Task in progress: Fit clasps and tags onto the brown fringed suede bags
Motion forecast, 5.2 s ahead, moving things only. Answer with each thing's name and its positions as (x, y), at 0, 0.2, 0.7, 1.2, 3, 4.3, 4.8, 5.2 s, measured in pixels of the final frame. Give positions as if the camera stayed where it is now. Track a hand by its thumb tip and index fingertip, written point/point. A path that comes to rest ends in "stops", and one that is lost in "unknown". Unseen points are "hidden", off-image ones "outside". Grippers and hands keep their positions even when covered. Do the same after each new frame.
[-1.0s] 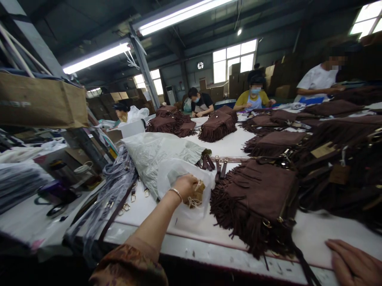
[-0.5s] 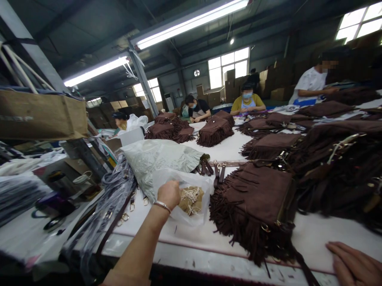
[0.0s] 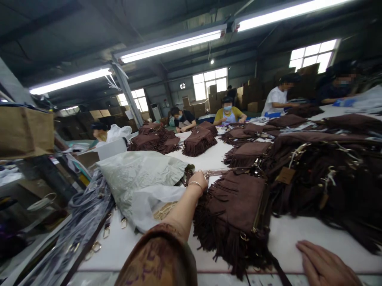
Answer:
brown wrist strap with gold clasp: (204, 179) (201, 181) (289, 260) outside (275, 285) outside (280, 278) (265, 257)
left hand: (208, 180)/(203, 179) (206, 178)/(203, 178) outside/(274, 273) (292, 248)/(294, 258) unknown
right hand: (304, 264)/(294, 248) (305, 258)/(296, 243) (304, 231)/(285, 224) (317, 271)/(291, 253) outside/(274, 280) outside/(270, 265) (274, 274)/(264, 257) (261, 255)/(254, 242)

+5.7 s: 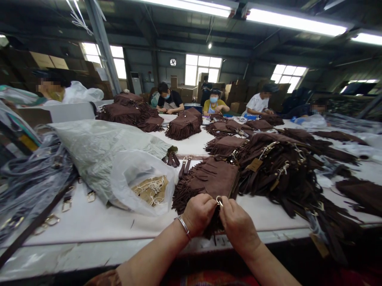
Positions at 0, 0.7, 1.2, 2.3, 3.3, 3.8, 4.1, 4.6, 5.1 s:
brown wrist strap with gold clasp: (224, 211) (241, 249) (251, 233) (259, 242) hidden hidden hidden (279, 234) (279, 234)
kraft paper tag with white string: hidden hidden hidden hidden hidden (134, 185) (151, 191) (229, 229) (232, 220)
left hand: (216, 207)/(216, 208) (236, 245)/(243, 238) (236, 248)/(237, 243) (234, 207)/(231, 207) (157, 199)/(159, 200) (139, 166)/(139, 172) (157, 163)/(154, 169) (241, 210)/(232, 212) (231, 210)/(229, 224)
right hand: (222, 208)/(220, 198) (236, 236)/(231, 225) (244, 241)/(236, 231) (258, 246)/(246, 235) unknown

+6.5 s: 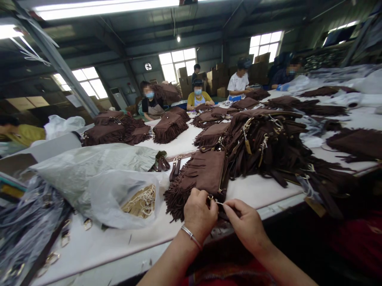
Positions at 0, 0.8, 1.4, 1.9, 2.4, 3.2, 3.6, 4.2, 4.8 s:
kraft paper tag with white string: (215, 205) (206, 206) stops
left hand: (210, 200)/(209, 203) (207, 206)/(207, 203) (207, 208)/(207, 207) (205, 205)/(208, 205) (206, 207)/(209, 207) (209, 217)/(209, 204) (205, 208)/(207, 210) (200, 198)/(202, 202) (201, 192)/(200, 197)
right hand: (224, 205)/(222, 209) (215, 203)/(215, 208) (212, 200)/(212, 205) unknown

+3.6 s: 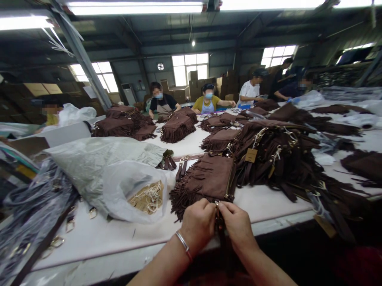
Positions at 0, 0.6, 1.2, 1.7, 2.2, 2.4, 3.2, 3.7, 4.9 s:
brown fringed suede bag: (207, 180) (207, 180) (207, 180) (207, 180) (207, 180) (207, 180) (207, 180) (207, 180) (213, 131)
kraft paper tag with white string: (216, 210) (216, 208) (217, 210) (220, 222) (223, 231) (223, 230) (236, 225) (214, 213) hidden
left hand: (215, 212)/(217, 214) (211, 201)/(212, 205) (215, 195)/(212, 200) (221, 222)/(215, 224) (224, 226)/(218, 230) (223, 225)/(218, 231) (221, 228)/(221, 232) (221, 222)/(224, 231) (194, 122)/(196, 124)
right hand: (218, 202)/(215, 202) (218, 201)/(215, 201) (222, 215)/(215, 211) (225, 219)/(220, 217) (219, 222)/(214, 223) (217, 222)/(215, 225) (231, 215)/(224, 214) (239, 219)/(231, 203) unknown

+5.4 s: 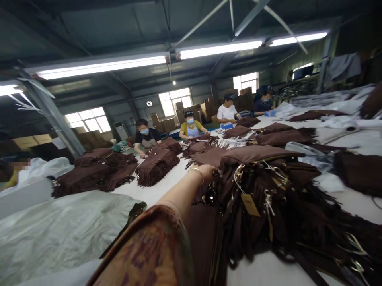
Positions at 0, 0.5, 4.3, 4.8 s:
brown fringed suede bag: (248, 156) (262, 166) stops
left hand: (212, 173)/(215, 167) outside/(189, 274) outside outside

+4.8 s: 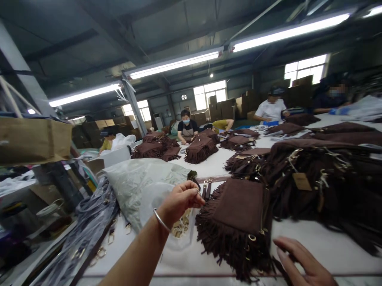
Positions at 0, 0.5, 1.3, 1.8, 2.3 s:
kraft paper tag with white string: (192, 205) (285, 252) outside outside outside
left hand: (200, 191)/(197, 192) (275, 224)/(267, 223) unknown
right hand: (279, 253)/(274, 242) (285, 260)/(269, 247) outside/(314, 276) outside outside

